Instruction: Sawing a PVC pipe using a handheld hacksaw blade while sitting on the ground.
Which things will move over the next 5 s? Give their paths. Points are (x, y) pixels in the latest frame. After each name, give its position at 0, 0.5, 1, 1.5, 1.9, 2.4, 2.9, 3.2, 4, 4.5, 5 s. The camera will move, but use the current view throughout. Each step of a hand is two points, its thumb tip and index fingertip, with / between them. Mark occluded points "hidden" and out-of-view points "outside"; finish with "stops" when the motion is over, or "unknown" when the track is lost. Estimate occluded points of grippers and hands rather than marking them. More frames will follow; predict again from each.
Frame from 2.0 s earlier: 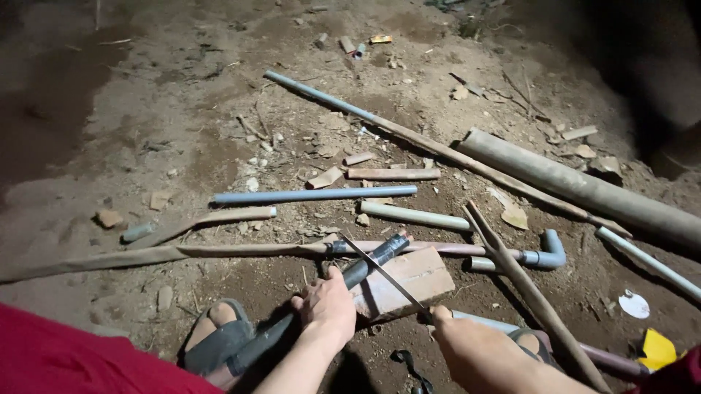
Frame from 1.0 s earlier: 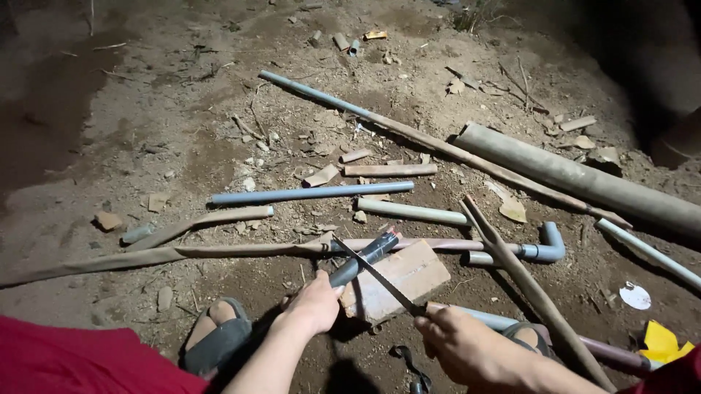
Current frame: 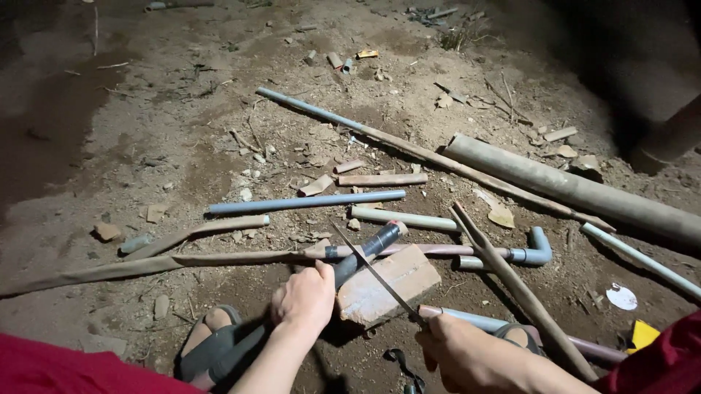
PVC pipe wrapped in black rubber: (307, 295) (287, 312) (312, 292) (305, 291) (313, 291) (301, 284) (312, 285) (312, 293) (286, 299) (329, 282) (340, 296)
hacksaw blade: (380, 276) (387, 286) (392, 287) (389, 261) (383, 269) (418, 220) (383, 237) (387, 242) (391, 270) (386, 246) (402, 180)
left hand: (320, 262)/(325, 299) (323, 259)/(322, 304) (325, 259)/(333, 294) (328, 252)/(332, 285) (322, 262)/(329, 303) (322, 244)/(335, 282) (334, 244)/(343, 276) (338, 246)/(345, 274) (334, 254)/(333, 294) (350, 253)/(367, 269) (349, 277)/(359, 290)
right hand: (425, 342)/(431, 361) (424, 346)/(427, 363) (406, 332)/(408, 341) (419, 312)/(416, 339) (419, 301)/(404, 340) (444, 272)/(425, 295) (424, 303)/(425, 301) (432, 312)/(434, 303) (404, 315)/(414, 338) (410, 302)/(406, 325) (423, 274)/(410, 289)

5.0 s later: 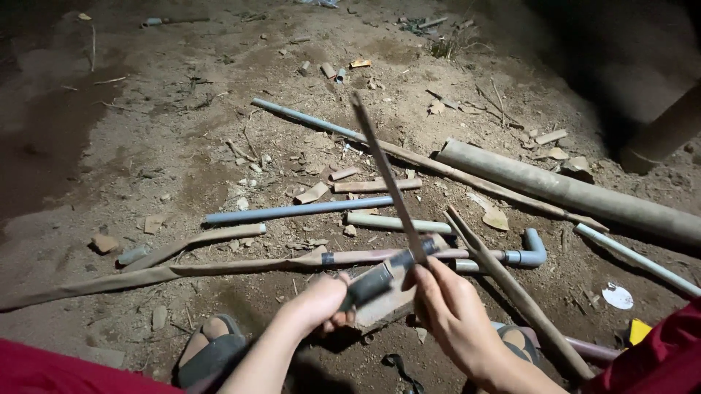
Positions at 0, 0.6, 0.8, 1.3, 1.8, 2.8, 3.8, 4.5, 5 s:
PVC pipe wrapped in black rubber: (334, 301) (298, 307) (299, 309) (303, 313) (293, 315) (298, 313) (301, 316) stops
hacksaw blade: (391, 184) (483, 213) (468, 210) (484, 206) (446, 238) (374, 297) (363, 284) (372, 289) (364, 284)
left hand: (342, 282)/(353, 295) (355, 252)/(353, 286) (372, 259)/(359, 291) (380, 265)/(366, 295) (353, 266)/(349, 303) (331, 314)/(322, 305) (333, 312)/(325, 307) (329, 309)/(325, 304) (317, 328)/(312, 295)
right hand: (413, 276)/(401, 291) (480, 220)/(461, 246) (461, 228)/(460, 253) (467, 248)/(472, 253) (450, 248)/(442, 258) (439, 373)/(412, 310) (423, 340)/(431, 319) (427, 341)/(427, 328) (403, 318)/(408, 314)

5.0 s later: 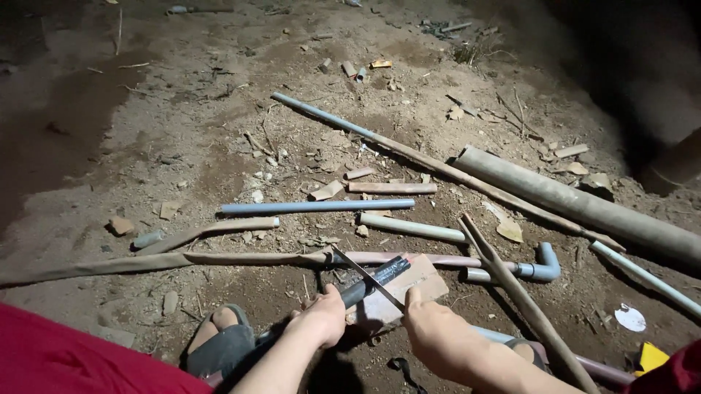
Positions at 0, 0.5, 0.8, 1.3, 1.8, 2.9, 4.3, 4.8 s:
PVC pipe wrapped in black rubber: (311, 313) (307, 319) (310, 309) (314, 309) (312, 317) (334, 302) stops
hacksaw blade: (376, 283) (377, 286) (371, 277) (373, 278) (381, 284) (390, 282) (386, 297) (383, 282)
left hand: (326, 324)/(322, 291) (335, 314)/(332, 302) (333, 309)/(330, 296) (336, 315)/(334, 319) (334, 322)/(334, 305) (343, 322)/(335, 279) (338, 314)/(328, 286) (336, 321)/(331, 276)
right hand: (414, 320)/(418, 316) (416, 327)/(422, 330) (404, 318)/(413, 321) (408, 323)/(418, 325) (420, 329)/(427, 330) (423, 332)/(444, 356) (531, 251)/(508, 256) (408, 367)/(424, 337)

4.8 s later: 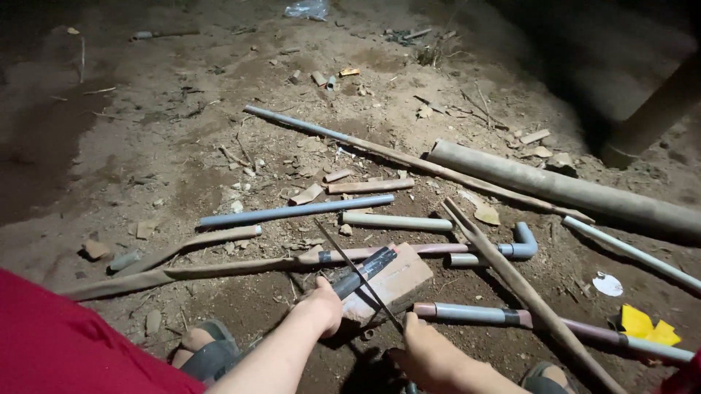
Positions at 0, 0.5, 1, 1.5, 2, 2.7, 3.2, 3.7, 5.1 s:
PVC pipe wrapped in black rubber: (315, 303) (312, 296) (325, 268) (314, 272) (311, 288) (308, 301) (330, 279) (334, 268) (341, 266)
hacksaw blade: (366, 282) (379, 286) (373, 239) (384, 242) (384, 251) (386, 263) (374, 244) (371, 222) (377, 226)
left hand: (322, 324)/(314, 281) (345, 293)/(326, 301) (342, 230)/(342, 274) (348, 238)/(347, 270) (344, 245)/(341, 281) (351, 256)/(348, 282) (340, 231)/(356, 273) (352, 225)/(364, 264) (363, 230)/(373, 264)
right hand: (396, 358)/(409, 327) (409, 338)/(407, 320) (413, 299)/(420, 301) (424, 293)/(425, 301) (417, 295)/(420, 311) (427, 312)/(428, 332) (415, 296)/(417, 293) (420, 297)/(427, 291) (443, 296)/(434, 277)

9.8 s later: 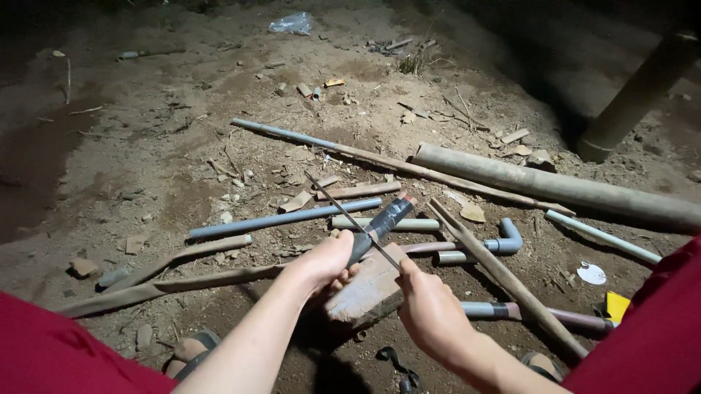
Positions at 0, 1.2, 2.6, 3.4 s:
PVC pipe wrapped in black rubber: (328, 275) (292, 272) (314, 297) (314, 296)
hacksaw blade: (358, 227) (353, 221) (445, 181) (447, 180)
left hand: (345, 235)/(357, 265) (327, 221)/(330, 259) (395, 234)/(386, 267) (394, 238)/(383, 274)
right hand: (415, 294)/(400, 277) (376, 262)/(382, 282) (441, 217)/(447, 215) (438, 223)/(436, 229)

